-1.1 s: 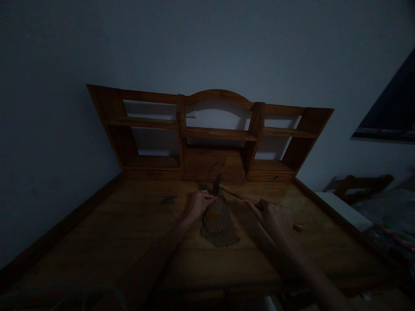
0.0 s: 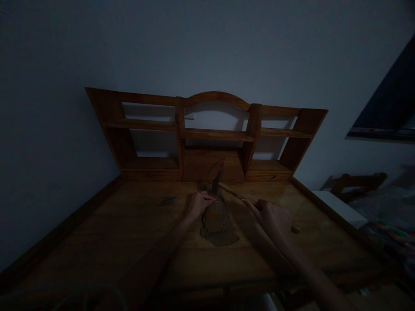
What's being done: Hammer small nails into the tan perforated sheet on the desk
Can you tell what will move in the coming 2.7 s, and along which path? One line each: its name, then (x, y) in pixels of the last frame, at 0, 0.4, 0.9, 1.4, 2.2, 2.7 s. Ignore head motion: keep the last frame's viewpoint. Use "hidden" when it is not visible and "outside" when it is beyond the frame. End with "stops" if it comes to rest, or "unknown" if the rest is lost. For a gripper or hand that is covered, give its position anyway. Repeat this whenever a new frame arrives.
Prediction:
wooden-handled hammer: (240, 197) (241, 194) (243, 189) (243, 192) (240, 200) (239, 198)

